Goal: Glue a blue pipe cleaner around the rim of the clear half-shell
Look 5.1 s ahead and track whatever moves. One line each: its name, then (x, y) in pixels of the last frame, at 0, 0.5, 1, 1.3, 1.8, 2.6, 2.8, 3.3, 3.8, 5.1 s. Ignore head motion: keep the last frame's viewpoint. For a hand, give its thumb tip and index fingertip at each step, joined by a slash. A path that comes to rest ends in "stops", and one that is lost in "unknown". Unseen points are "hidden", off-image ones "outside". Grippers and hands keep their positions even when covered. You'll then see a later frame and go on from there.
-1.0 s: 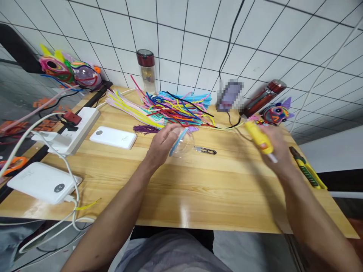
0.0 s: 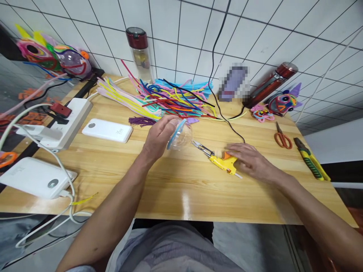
clear plastic shell with blue pipe cleaner rim: (180, 135) (181, 134) (177, 131) (178, 132) (177, 132) (186, 128) (186, 129) (195, 126) (200, 128) (194, 134)
small black thread snips: (206, 150) (205, 151) (257, 131) (256, 133) stops
left hand: (176, 119)/(180, 121) (174, 118)/(180, 121) (170, 113)/(176, 115) (172, 114)/(179, 118) (162, 110)/(177, 115) (174, 115)/(168, 108) (171, 119)/(166, 111) (172, 119)/(162, 114) (168, 117)/(164, 114) (167, 123)/(168, 121)
right hand: (239, 159)/(226, 154) (204, 147)/(205, 149) (256, 129)/(257, 131) (256, 134)/(252, 133) (187, 151)/(196, 125) (179, 152)/(202, 115) (179, 150)/(200, 118) (184, 141)/(206, 116) (188, 141)/(207, 119) (187, 148)/(201, 127)

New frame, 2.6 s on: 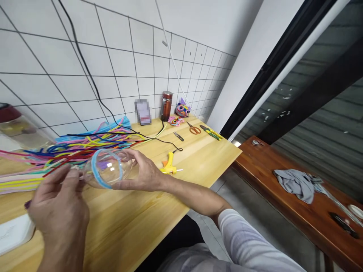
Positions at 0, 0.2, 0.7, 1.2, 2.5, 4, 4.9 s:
clear plastic shell with blue pipe cleaner rim: (105, 168) (107, 169) (117, 160) (126, 159) (124, 166) (121, 170) (117, 171)
left hand: (82, 166)/(72, 163) (83, 170)/(71, 167) (92, 168)/(78, 170) (87, 169)/(81, 168) (91, 175)/(91, 171) (102, 166)/(109, 161) (99, 166)/(107, 164)
right hand: (109, 192)/(118, 150) (108, 190)/(118, 152) (112, 180)/(124, 147) (120, 176)/(129, 148) (123, 182)/(129, 157) (121, 185)/(129, 155) (119, 185)/(123, 159)

